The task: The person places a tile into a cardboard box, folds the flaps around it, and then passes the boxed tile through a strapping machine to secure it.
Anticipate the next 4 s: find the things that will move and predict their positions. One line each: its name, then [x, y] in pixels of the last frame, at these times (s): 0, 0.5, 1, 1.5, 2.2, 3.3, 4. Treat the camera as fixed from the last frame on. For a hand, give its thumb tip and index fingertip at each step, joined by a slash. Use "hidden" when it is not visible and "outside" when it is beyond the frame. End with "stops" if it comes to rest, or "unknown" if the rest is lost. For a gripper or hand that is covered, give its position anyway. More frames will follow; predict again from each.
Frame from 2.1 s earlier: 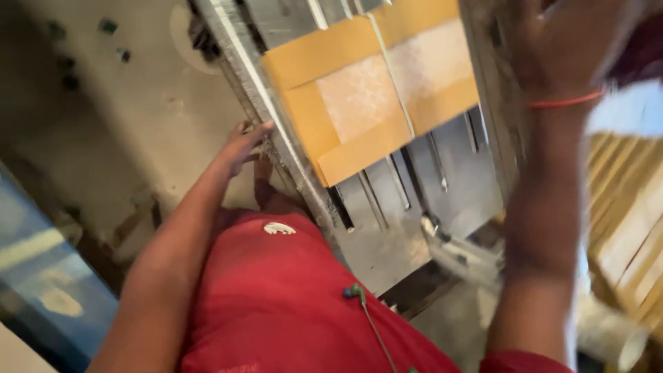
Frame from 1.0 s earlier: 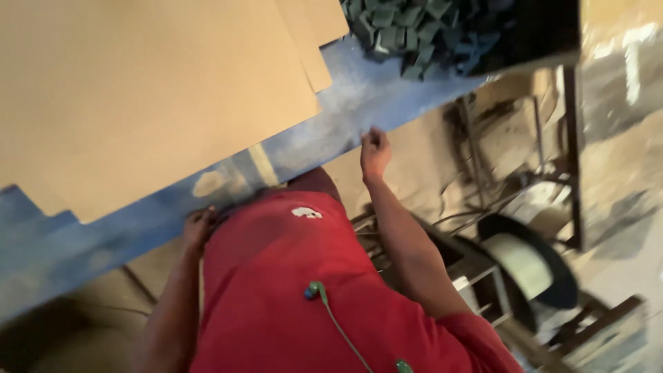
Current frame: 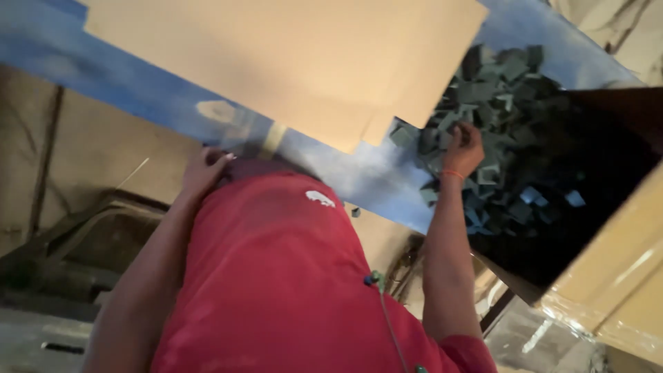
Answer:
dark green plastic corner protector: hidden [418, 139] [414, 133] [308, 106] [164, 64] [124, 65] [132, 50]
dark green plastic corner protector: hidden [420, 151] [419, 147] [312, 132] [217, 127] [337, 155] [351, 144]
left hand: [228, 156]/[220, 154] [180, 132]/[174, 132] [192, 161]/[192, 163] [231, 104]/[247, 111] [152, 47]/[184, 65] [103, 50]/[124, 58] [113, 30]/[132, 37]
right hand: [456, 128]/[462, 124] [420, 148]/[425, 144] [411, 145]/[417, 145] [315, 120]/[316, 114] [216, 122]/[218, 110] [404, 73]/[389, 73] [361, 146]/[347, 143]

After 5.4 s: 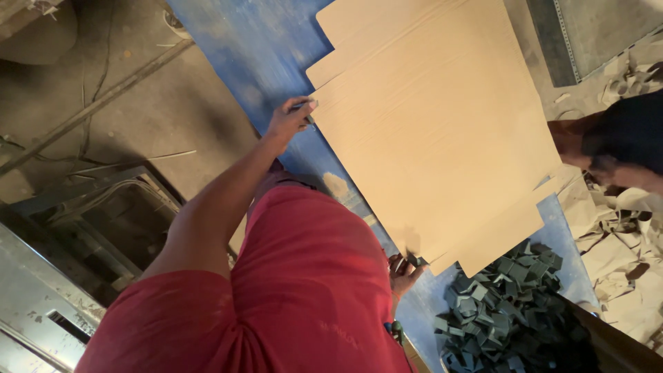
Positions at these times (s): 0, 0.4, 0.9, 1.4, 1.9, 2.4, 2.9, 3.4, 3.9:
dark green plastic corner protector: [305, 112] [304, 113] [304, 111] [302, 113] [294, 111] [305, 81] [335, 76] [338, 75] [341, 74]
dark green plastic corner protector: [415, 260] [415, 261] [412, 258] [409, 257] [399, 256] [439, 263] [448, 256] stops
left hand: [313, 105]/[311, 101] [313, 105]/[310, 102] [313, 104]/[311, 102] [312, 105]/[309, 105] [297, 107]/[292, 107] [307, 68]/[302, 67] [336, 69]/[339, 67] [333, 72]/[334, 70] [341, 65]/[342, 62]
right hand: [428, 267]/[414, 256] [427, 267]/[412, 255] [430, 264]/[413, 255] [424, 265]/[415, 256] [411, 265]/[407, 258] [441, 268]/[440, 267] [455, 259]/[452, 250] [456, 260]/[454, 256] [455, 265]/[450, 252]

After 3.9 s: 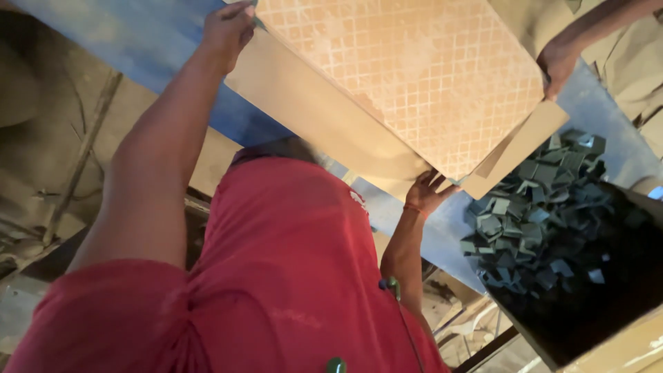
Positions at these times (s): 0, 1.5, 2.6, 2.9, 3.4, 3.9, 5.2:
yellow-brown folding cardboard box: [388, 83] [385, 57] [407, 59] [401, 48] [417, 37] [419, 56] outside
beige grid-patterned tile stack: [404, 73] [404, 73] [404, 73] [403, 58] [435, 29] [458, 59] outside
left hand: [247, 9]/[250, 3] [300, 25]/outside [326, 68]/outside [275, 72]/[287, 10] outside outside [297, 325]/[321, 317]
right hand: [461, 188]/[456, 174] [450, 183]/[462, 177] [443, 182]/[446, 177] [444, 179]/[448, 173] [447, 161]/[458, 156] [443, 167]/[452, 160] outside

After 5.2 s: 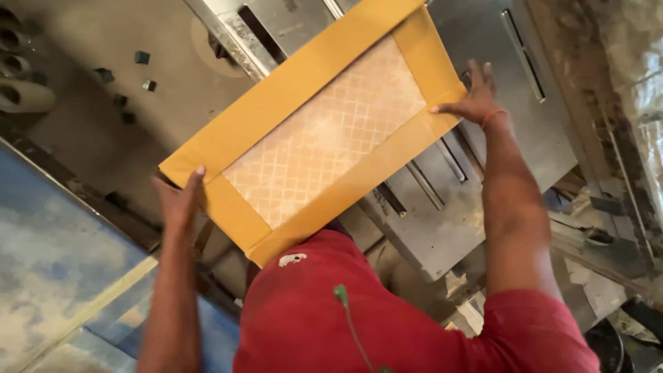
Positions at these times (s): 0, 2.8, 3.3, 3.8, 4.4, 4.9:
yellow-brown folding cardboard box: [321, 135] [318, 169] [321, 141] [369, 105] [400, 100] [388, 94]
beige grid-patterned tile stack: [324, 135] [325, 148] [324, 134] [370, 97] [405, 89] [391, 92]
left hand: [200, 169]/[168, 155] [331, 182]/[291, 125] [226, 189]/[227, 180] [275, 140]/[274, 135] [316, 102]/[286, 119] [316, 97]/[281, 120]

